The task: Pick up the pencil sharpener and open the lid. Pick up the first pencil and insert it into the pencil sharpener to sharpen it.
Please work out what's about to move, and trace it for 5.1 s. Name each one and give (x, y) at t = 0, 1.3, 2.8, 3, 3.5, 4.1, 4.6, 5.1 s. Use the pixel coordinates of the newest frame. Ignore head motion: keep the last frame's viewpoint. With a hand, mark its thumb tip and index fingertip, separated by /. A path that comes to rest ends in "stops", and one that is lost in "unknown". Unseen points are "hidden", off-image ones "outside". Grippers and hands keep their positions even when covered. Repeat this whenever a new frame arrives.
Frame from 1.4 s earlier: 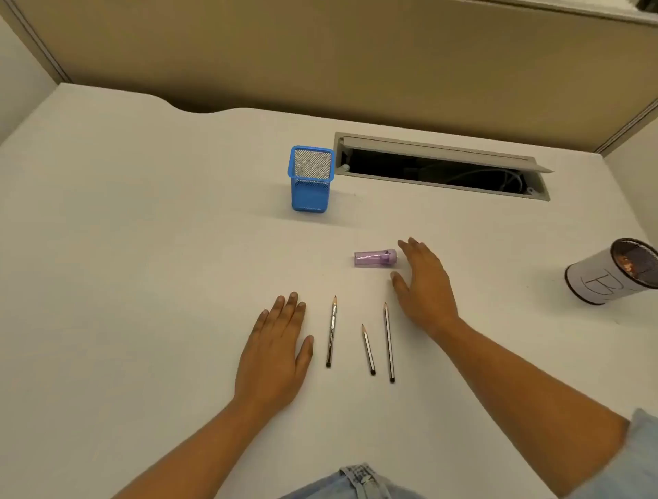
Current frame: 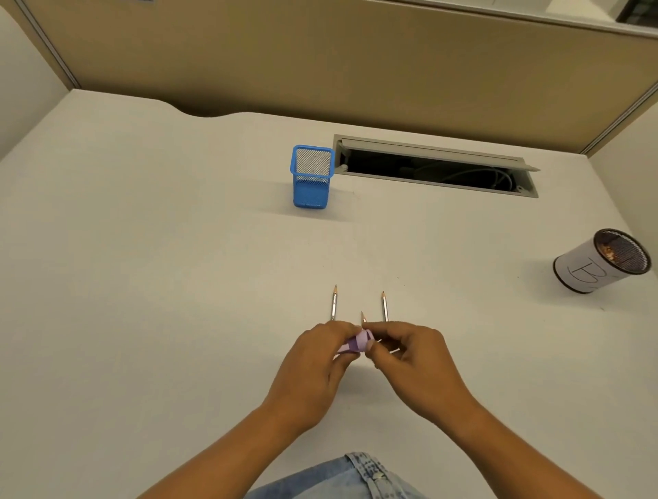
translucent purple pencil sharpener: (353, 345) (323, 329) (339, 377) (338, 359) (340, 355) (333, 348) (331, 342) (345, 356)
purple sharpener cap with flip lid: (365, 340) (341, 317) (361, 369) (362, 355) (363, 348) (358, 341) (356, 338) (369, 354)
long striped pencil: (385, 312) (395, 311) (395, 370) (400, 366) (393, 353) (388, 342) (393, 346) hidden
left hand: (362, 353)/(368, 333) (339, 327)/(339, 304) (381, 404)/(360, 381) (369, 380)/(355, 357) (381, 373)/(358, 360) (378, 366)/(351, 355) (369, 361)/(341, 344) (376, 375)/(357, 355)
right hand: (362, 334)/(356, 324) (400, 320)/(392, 315) (399, 363)/(418, 360) (378, 363)/(423, 383) (394, 358)/(430, 363) (401, 339)/(425, 337) (381, 351)/(410, 341) (379, 372)/(427, 373)

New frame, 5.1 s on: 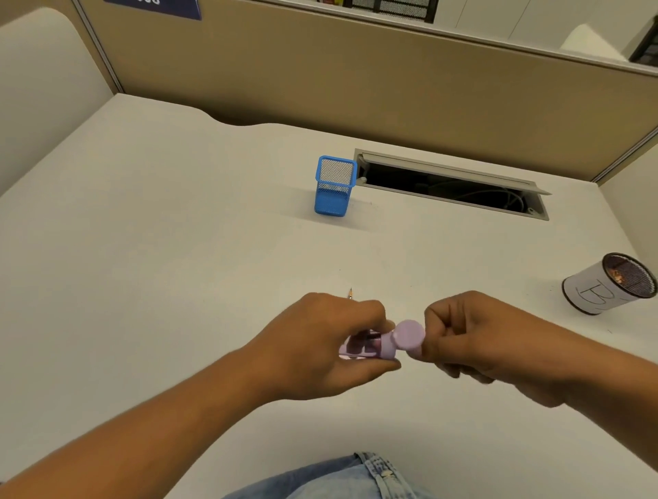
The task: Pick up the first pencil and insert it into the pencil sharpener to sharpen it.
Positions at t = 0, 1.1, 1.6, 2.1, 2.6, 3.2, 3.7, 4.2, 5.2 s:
translucent purple pencil sharpener: (366, 346) (362, 335) (365, 355) (367, 349) (362, 346) (360, 334) (358, 338) (357, 353) (341, 329)
purple sharpener cap with flip lid: (389, 346) (383, 335) (387, 354) (389, 347) (384, 345) (383, 329) (381, 335) (379, 354) (358, 323)
long striped pencil: hidden (415, 338) (423, 357) (405, 350) (408, 341) (412, 331) (408, 336) (409, 327) (410, 313)
left hand: (397, 362)/(380, 343) (404, 353)/(385, 345) (402, 374)/(381, 354) (402, 364)/(384, 347) (397, 361)/(379, 346) (403, 347)/(380, 335) (396, 352)/(378, 337) (387, 372)/(380, 347) (373, 335)/(365, 320)
right hand: (400, 359)/(444, 362) (424, 328)/(436, 327) (402, 366)/(428, 364) (401, 341)/(440, 358) (396, 338)/(440, 357) (417, 329)/(446, 335) (404, 345)/(425, 341) (394, 341)/(414, 383) (411, 315)/(399, 316)

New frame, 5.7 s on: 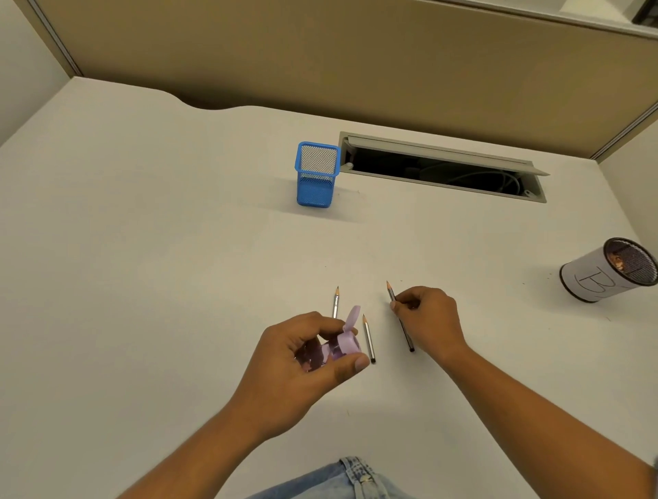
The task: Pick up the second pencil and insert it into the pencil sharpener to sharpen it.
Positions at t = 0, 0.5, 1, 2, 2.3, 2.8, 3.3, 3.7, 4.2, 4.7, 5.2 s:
translucent purple pencil sharpener: (330, 350) (346, 331) (342, 340) (319, 378) (330, 389) (348, 404) (344, 423) (362, 442) (355, 421) (360, 442) (302, 374)
purple sharpener cap with flip lid: (349, 343) (366, 324) (361, 333) (344, 370) (357, 383) (376, 402) (368, 418) (384, 437) (380, 417) (381, 437) (322, 361)
short striped pencil: (369, 340) (369, 340) (369, 340) (408, 370) (407, 381) (393, 402) (401, 420) (400, 416) (398, 412) (398, 371) (398, 341)
left hand: (364, 356)/(356, 340) (382, 337)/(374, 322) (378, 346)/(372, 328) (362, 392)/(352, 359) (375, 406)/(368, 370) (394, 423)/(378, 391) (395, 447)/(376, 430) (397, 449)/(381, 425) (404, 447)/(381, 426) (371, 435)/(358, 419) (344, 379)/(324, 362)
right hand: (392, 302)/(394, 303) (392, 298)/(396, 301) (393, 316)/(398, 327) (414, 380)/(401, 368) (410, 385)/(396, 374) (398, 401)/(380, 397) (400, 425)/(394, 416) (390, 441)/(426, 475) (408, 408)/(414, 407) (389, 426)/(426, 476) (393, 339)/(383, 342)

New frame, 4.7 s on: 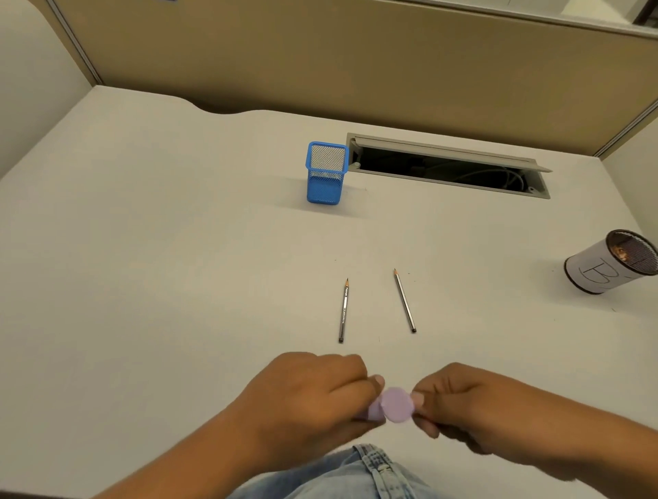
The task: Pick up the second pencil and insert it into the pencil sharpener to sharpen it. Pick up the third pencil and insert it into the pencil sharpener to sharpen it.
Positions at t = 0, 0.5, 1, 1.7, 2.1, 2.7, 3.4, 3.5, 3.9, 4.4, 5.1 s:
translucent purple pencil sharpener: (373, 409) (320, 346) (318, 342) (320, 339) (314, 359) (294, 357) (322, 344) (328, 349) (353, 370) stops
purple sharpener cap with flip lid: (393, 405) (337, 334) (336, 333) (338, 329) (333, 349) (316, 346) (346, 340) (353, 345) (378, 367) (371, 366) (372, 364)
short striped pencil: (408, 348) (407, 323) (386, 302) (381, 294) (382, 297) stops
long striped pencil with lettering: (343, 311) (343, 311) (343, 311) (343, 311) (343, 311) (380, 310) (392, 339) (389, 344) (397, 372) (407, 372) (409, 370)
left hand: (384, 403)/(371, 390) (359, 350)/(339, 335) (354, 346)/(333, 336) (355, 338)/(335, 330) (353, 363)/(337, 347) (336, 362)/(323, 337) (363, 357)/(354, 328) (370, 366)/(363, 337) (387, 382)/(379, 350) (394, 395)/(374, 385) (392, 382)/(367, 388)
right hand: (400, 397)/(435, 437) (402, 322)/(393, 324) (389, 311)/(387, 309) (382, 300)/(394, 311) (337, 310)/(357, 303) (393, 320)/(379, 315) (404, 345)/(395, 335) (400, 347)/(399, 337) (401, 357)/(446, 386) (410, 360)/(435, 359) (410, 372)/(423, 362)

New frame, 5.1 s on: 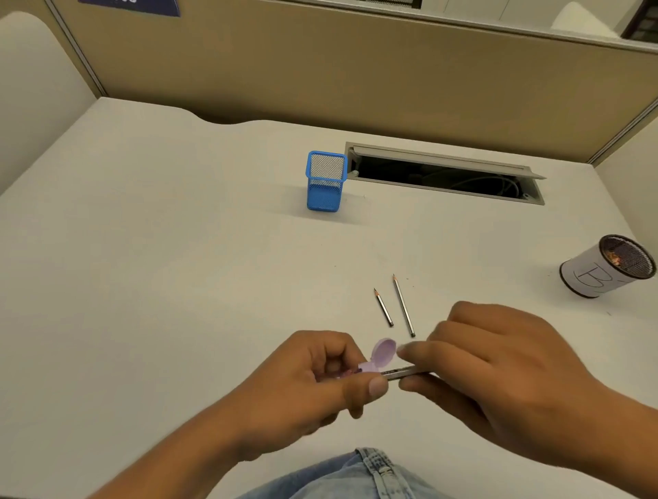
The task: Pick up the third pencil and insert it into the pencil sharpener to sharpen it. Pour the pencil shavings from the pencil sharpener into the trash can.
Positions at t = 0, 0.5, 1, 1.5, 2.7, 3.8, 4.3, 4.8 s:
translucent purple pencil sharpener: (352, 371) (356, 383) (319, 341) (322, 345) (328, 355) (390, 349) (497, 373) (518, 327)
purple sharpener cap with flip lid: (371, 365) (378, 380) (335, 332) (337, 335) (343, 346) (408, 343) (515, 369) (531, 316)
long striped pencil with lettering: (407, 371) (393, 380) (409, 316) (369, 323) (368, 314) (363, 305) stops
left hand: (391, 383)/(367, 389) (390, 401)/(378, 378) (354, 345)/(335, 341) (355, 349)/(339, 342) (362, 358)/(344, 353) (430, 361)/(400, 356) (543, 397)/(507, 383) (545, 286)/(520, 326)
right hand: (408, 373)/(421, 364) (386, 363)/(432, 383) (410, 307)/(400, 331) (367, 327)/(366, 327) (361, 308)/(371, 302) (416, 379)/(414, 359) (523, 374)/(502, 352) (534, 307)/(513, 311)

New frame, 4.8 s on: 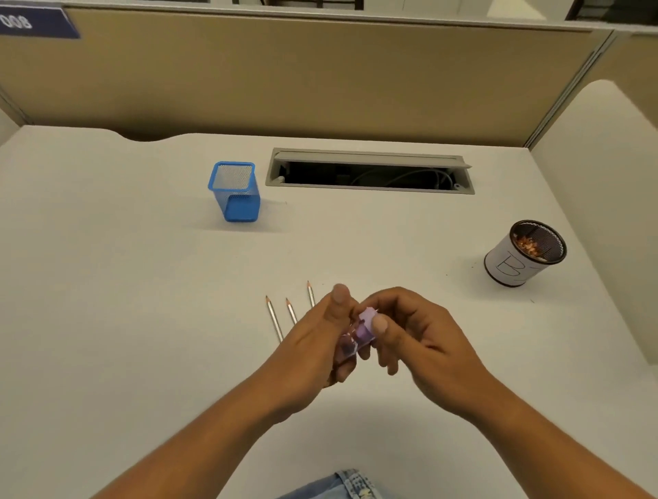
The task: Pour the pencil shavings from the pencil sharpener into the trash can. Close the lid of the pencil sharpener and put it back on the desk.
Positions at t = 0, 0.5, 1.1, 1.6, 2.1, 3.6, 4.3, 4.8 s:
translucent purple pencil sharpener: (354, 335) (487, 255) (537, 229) (516, 222) (523, 226) (527, 223) (333, 294) (230, 344)
purple sharpener cap with flip lid: (368, 322) hidden hidden (532, 225) (550, 228) (571, 224) (387, 288) (276, 336)
left hand: (357, 292)/(370, 332) (500, 261)/(504, 244) (526, 234)/(531, 228) (526, 230)/(529, 216) (527, 232)/(532, 214) (527, 229)/(534, 214) (342, 306)/(343, 282) (240, 352)/(243, 330)
right hand: (371, 312)/(359, 317) (498, 213)/(496, 231) (559, 198)/(551, 219) (538, 216)/(533, 218) (541, 224)/(547, 221) (561, 222)/(571, 214) (382, 304)/(385, 275) (272, 352)/(268, 323)

